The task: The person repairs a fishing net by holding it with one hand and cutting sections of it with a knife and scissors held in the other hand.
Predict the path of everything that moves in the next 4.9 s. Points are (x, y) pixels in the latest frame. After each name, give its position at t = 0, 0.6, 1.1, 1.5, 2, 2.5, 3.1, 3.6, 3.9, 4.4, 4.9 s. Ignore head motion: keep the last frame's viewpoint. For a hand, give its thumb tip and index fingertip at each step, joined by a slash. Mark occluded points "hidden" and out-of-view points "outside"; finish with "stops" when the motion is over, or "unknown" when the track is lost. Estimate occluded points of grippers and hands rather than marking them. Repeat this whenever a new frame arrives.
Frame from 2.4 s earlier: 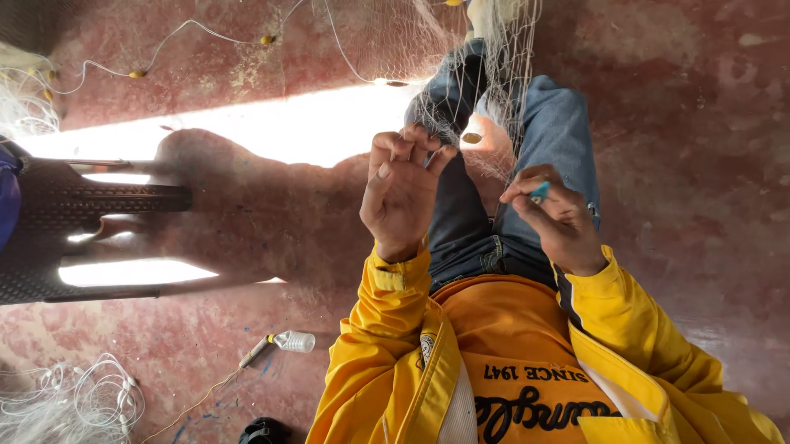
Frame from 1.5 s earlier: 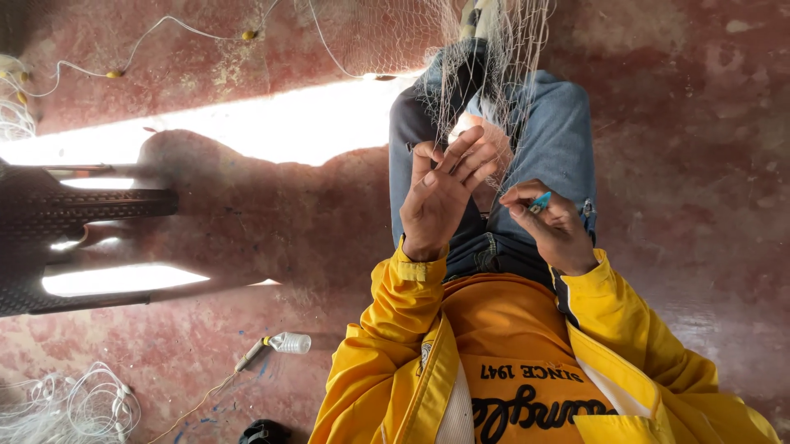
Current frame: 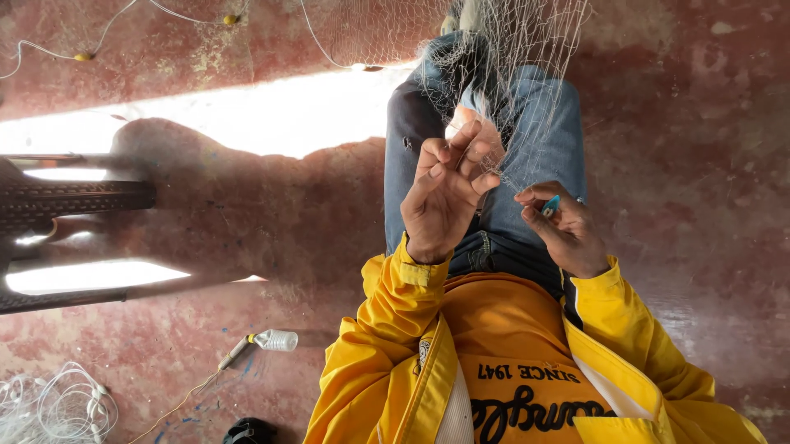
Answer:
white fishing net: (509, 80) (514, 79) (524, 77) (533, 70) (550, 51) (560, 48) (570, 49) (572, 70) (573, 70) (568, 56) (557, 62)
teal netting needle: (549, 207) (555, 204) (574, 201) (591, 190) (584, 193) (607, 204) (609, 202) (638, 199) (644, 205) (622, 211) (619, 199)
left hand: (442, 167)/(442, 161) (468, 169)/(473, 152) (480, 167)/(492, 157) (509, 187)/(514, 185) (562, 186)/(570, 178) (546, 138)/(574, 106) (523, 135)/(537, 134) (550, 202)/(560, 199) (558, 205)/(563, 205) (550, 152)/(573, 133) (478, 154)/(490, 149)
right hand: (524, 213)/(522, 195) (531, 213)/(532, 194) (550, 205)/(551, 187) (564, 190)/(575, 151) (549, 172)/(551, 148) (563, 191)/(560, 183) (569, 192)/(569, 181) (591, 201)/(615, 203) (585, 201)/(614, 208) (576, 211)/(596, 211) (578, 201)/(593, 192)

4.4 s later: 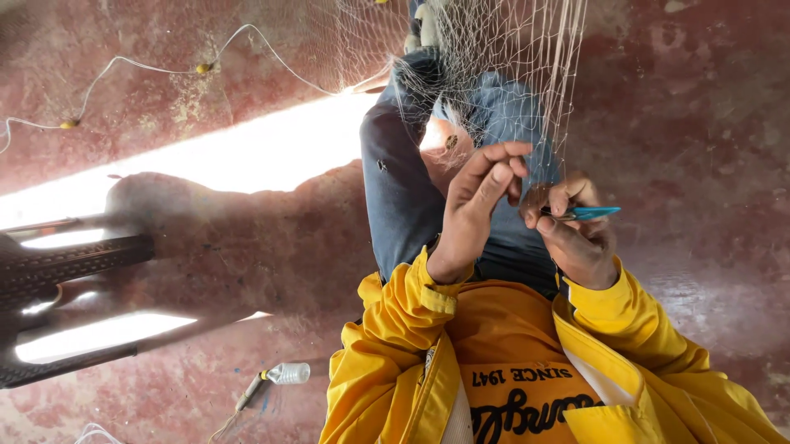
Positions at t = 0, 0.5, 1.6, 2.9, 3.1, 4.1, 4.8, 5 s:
white fishing net: (504, 76) (497, 81) (491, 85) (484, 88) (485, 89) stops
teal netting needle: (583, 213) (580, 201) (571, 200) (562, 199) (564, 199) (554, 203) (570, 196) (567, 193)
left hand: (502, 168)/(522, 147) (440, 176)/(450, 170) (439, 169)/(446, 171) (462, 189)/(464, 182) (460, 191)/(462, 187) (460, 207)/(458, 204) (449, 188)/(459, 186) (447, 193)/(454, 190)
right hand: (540, 219)/(559, 216) (541, 208)/(555, 197) (533, 209)/(541, 196) (523, 205)/(523, 184) (525, 205)/(528, 182) (519, 208)/(516, 175) (544, 193)/(533, 185) (536, 194)/(538, 180)

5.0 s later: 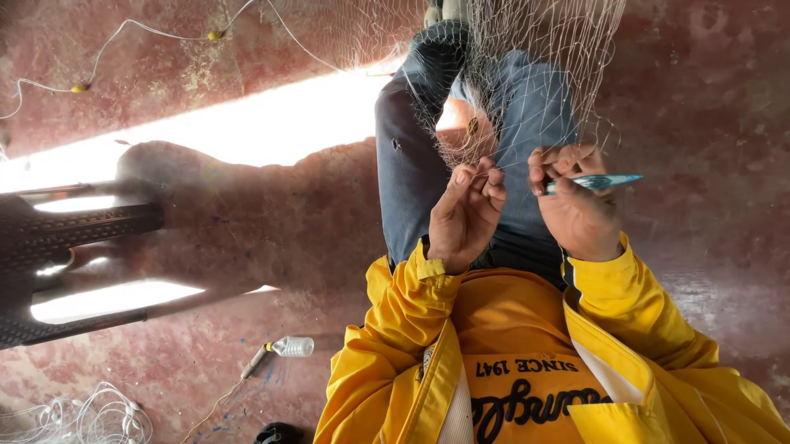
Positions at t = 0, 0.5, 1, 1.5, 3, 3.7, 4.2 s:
white fishing net: (516, 72) (454, 82) (459, 83) (480, 82) (500, 71) (492, 76) (468, 81)
teal netting needle: (595, 183) (592, 177) (525, 198) (559, 212) (575, 202) (569, 203) (549, 205)
left hand: (465, 176)/(474, 173) (453, 200)/(459, 196) (463, 197)/(474, 194) (444, 165)/(440, 144) (428, 137)/(454, 134) (383, 173)/(347, 160) (481, 189)/(480, 180)
right hand: (561, 182)/(563, 167) (542, 179)/(572, 103) (470, 198)/(467, 175) (507, 211)/(503, 200) (522, 206)/(522, 199) (518, 201)/(519, 195) (491, 207)/(494, 195)

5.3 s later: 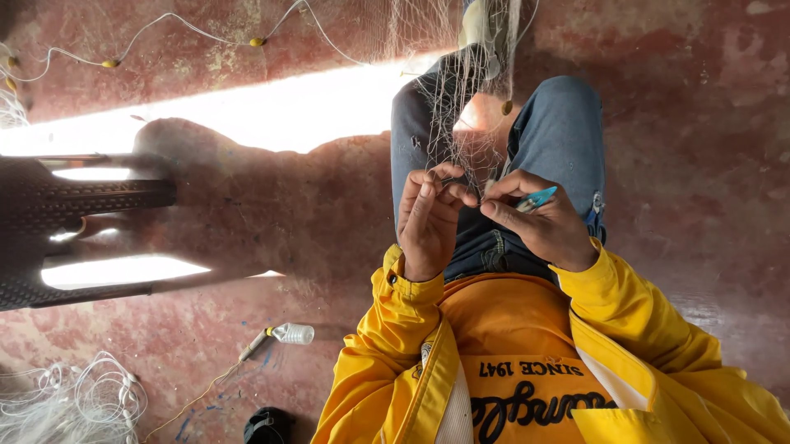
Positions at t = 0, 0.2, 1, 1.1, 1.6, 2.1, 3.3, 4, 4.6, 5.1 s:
white fishing net: (472, 89) (472, 92) (456, 103) (451, 104) (424, 124) (408, 132) (455, 124) (456, 128) stops
teal netting needle: (535, 200) (545, 197) (637, 201) (636, 200) hidden hidden (540, 231) (531, 233) stops
blue-handled scissors: (597, 208) (597, 208) (597, 208) (597, 208) (590, 219) (589, 228) (497, 234) (490, 230) (483, 225) (485, 224)
left hand: (426, 188)/(434, 190) (427, 190)/(437, 188) (445, 206)/(431, 209) (444, 207)/(430, 210) (395, 213)/(383, 219) (403, 220)/(387, 226) (459, 222)/(440, 224) (460, 226)/(441, 225) stops
right hand: (485, 204)/(484, 196) (493, 202)/(494, 192) (593, 182)/(594, 184) (597, 192)/(601, 185) (592, 228)/(603, 202) (590, 247)/(602, 237) (508, 233)/(507, 210) (502, 222)/(500, 208) (511, 216)/(498, 204) (517, 210)/(503, 203)

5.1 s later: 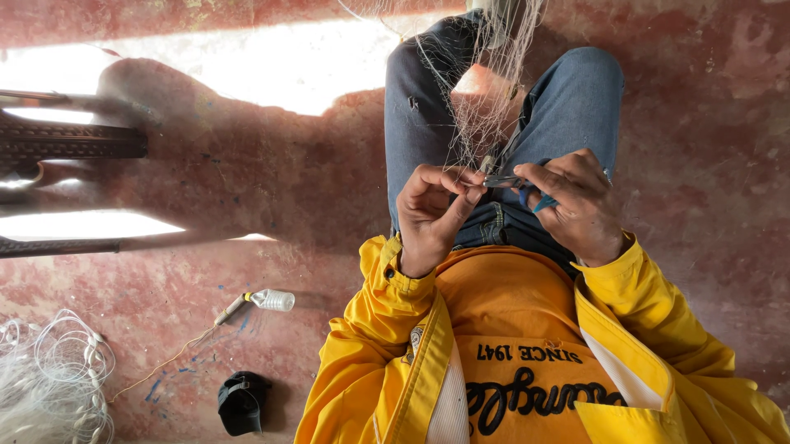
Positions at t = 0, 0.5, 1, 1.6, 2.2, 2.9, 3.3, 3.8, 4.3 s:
white fishing net: (484, 84) (484, 85) (476, 80) (467, 75) (479, 88) (492, 88) (480, 83) (487, 82) (474, 87)
teal netting needle: (544, 202) (543, 202) (615, 197) (556, 175) (618, 146) (605, 134) (602, 121) (600, 124) (618, 137)
blue-handled scissors: (517, 185) (520, 183) (588, 170) (545, 159) (605, 126) (592, 114) (590, 107) (588, 107) (607, 118)
left hand: (479, 192)/(461, 193) (479, 192)/(461, 191) (460, 187)/(444, 183) (451, 192)/(434, 188) (453, 195)/(427, 193) (481, 195)/(443, 198) (463, 187)/(436, 187) (485, 193)/(449, 187) (466, 178)/(445, 154)
right hand: (533, 179)/(521, 170) (538, 177)/(525, 171) (556, 217)/(557, 185) (487, 186)/(489, 170) (536, 181)/(545, 149) (528, 170)/(537, 142) (524, 167)/(537, 135) (518, 163)/(533, 135) (533, 173)/(546, 147)

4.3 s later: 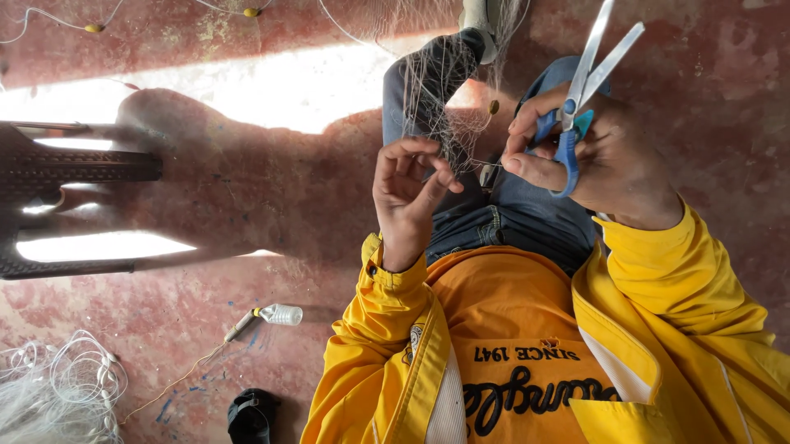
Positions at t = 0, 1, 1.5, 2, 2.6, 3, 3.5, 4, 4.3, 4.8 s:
white fishing net: (451, 89) (471, 85) (468, 77) (462, 82) (469, 81) stops
teal netting needle: (580, 125) (581, 135) (582, 134) (538, 215) (534, 212) (535, 206) (535, 206) (534, 206) (534, 208) (533, 215)
blue-handled scissors: (569, 109) (569, 120) (568, 128) (516, 204) (514, 199) (515, 194) (515, 194) (514, 194) (515, 200) (512, 211)
left hand: (450, 173)/(429, 152) (488, 188)/(490, 169) (475, 175)/(477, 175) (467, 169)/(469, 169) (483, 177)/(483, 177) (482, 176)/(481, 179) (481, 177)/(480, 182) stops
right hand: (508, 163)/(517, 139) (509, 170)/(517, 150) (510, 168)/(518, 132) (492, 236)/(490, 199) (492, 216)/(494, 176) (500, 202)/(500, 173) (500, 203)/(501, 173) (497, 203)/(497, 172) (497, 213)/(491, 179) (495, 236)/(479, 199)

